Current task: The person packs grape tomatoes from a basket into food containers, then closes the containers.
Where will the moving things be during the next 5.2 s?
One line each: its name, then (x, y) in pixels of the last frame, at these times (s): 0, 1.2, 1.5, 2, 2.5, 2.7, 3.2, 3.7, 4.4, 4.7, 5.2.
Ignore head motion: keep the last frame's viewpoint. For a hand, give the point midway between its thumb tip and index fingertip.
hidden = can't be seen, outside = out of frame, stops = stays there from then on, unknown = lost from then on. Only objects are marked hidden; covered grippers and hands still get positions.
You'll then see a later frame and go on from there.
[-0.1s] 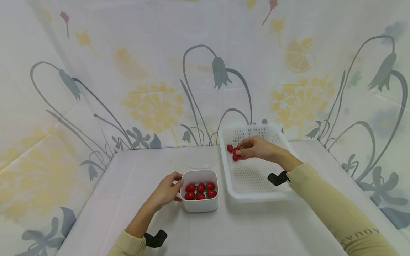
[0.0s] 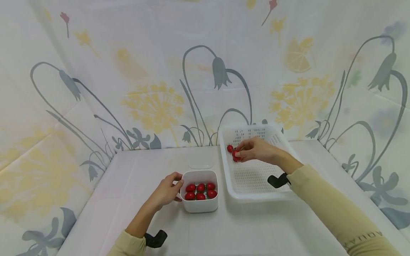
red grape tomato: (236, 154) (220, 168) (216, 170) (208, 173) (198, 179) (195, 181) (191, 185) stops
right hand: (238, 154) (223, 167) (218, 170) (210, 172) (199, 178) (196, 180) (192, 184) (193, 186) (198, 186) (201, 187) (213, 185)

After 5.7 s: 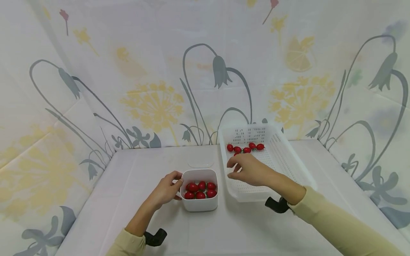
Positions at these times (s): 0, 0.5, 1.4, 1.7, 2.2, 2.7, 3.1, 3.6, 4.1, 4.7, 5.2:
right hand: (230, 173) (244, 158) (247, 152) (245, 153) (242, 155) (237, 157) (235, 158) stops

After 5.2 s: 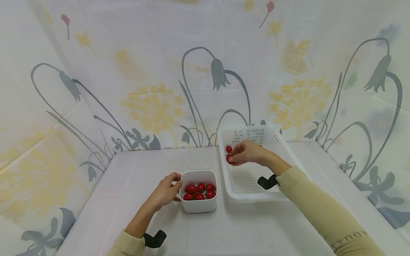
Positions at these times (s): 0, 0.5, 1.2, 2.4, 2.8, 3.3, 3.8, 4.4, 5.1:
red grape tomato: (230, 159) (228, 163) (221, 170) (195, 189) (192, 192) stops
right hand: (232, 159) (230, 163) (222, 171) (197, 189) (192, 191) stops

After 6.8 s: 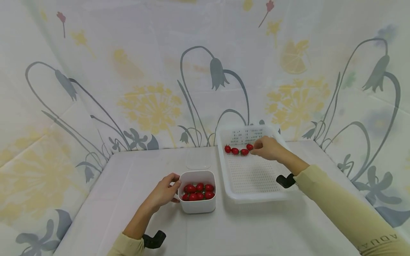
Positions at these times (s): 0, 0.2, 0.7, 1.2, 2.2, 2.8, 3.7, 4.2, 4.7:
red grape tomato: (258, 148) (258, 148) (258, 148) (256, 149) (252, 157) (249, 159) (246, 157) (243, 157) (240, 159)
right hand: (253, 153) (257, 148) (261, 149) (258, 148) (254, 157) (251, 159) (248, 158) (244, 159) (242, 161)

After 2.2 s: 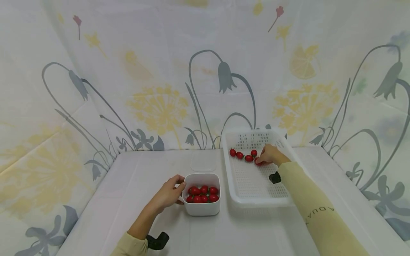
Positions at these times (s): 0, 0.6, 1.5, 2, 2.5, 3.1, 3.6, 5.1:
red grape tomato: (258, 161) (255, 162) (252, 160) (249, 160) (246, 163) (240, 164) (231, 166) (200, 184)
right hand: (259, 161) (256, 163) (253, 162) (250, 162) (247, 164) (241, 165) (232, 169) (201, 185)

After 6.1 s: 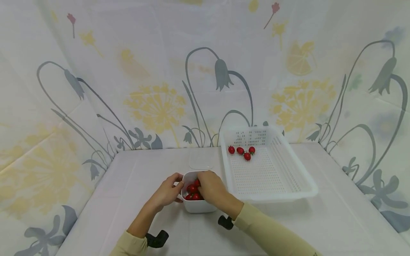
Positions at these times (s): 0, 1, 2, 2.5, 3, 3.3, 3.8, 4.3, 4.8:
right hand: (200, 184) (206, 184) (235, 163) (250, 151) (258, 149) (258, 151) (252, 154) (249, 157) (246, 160)

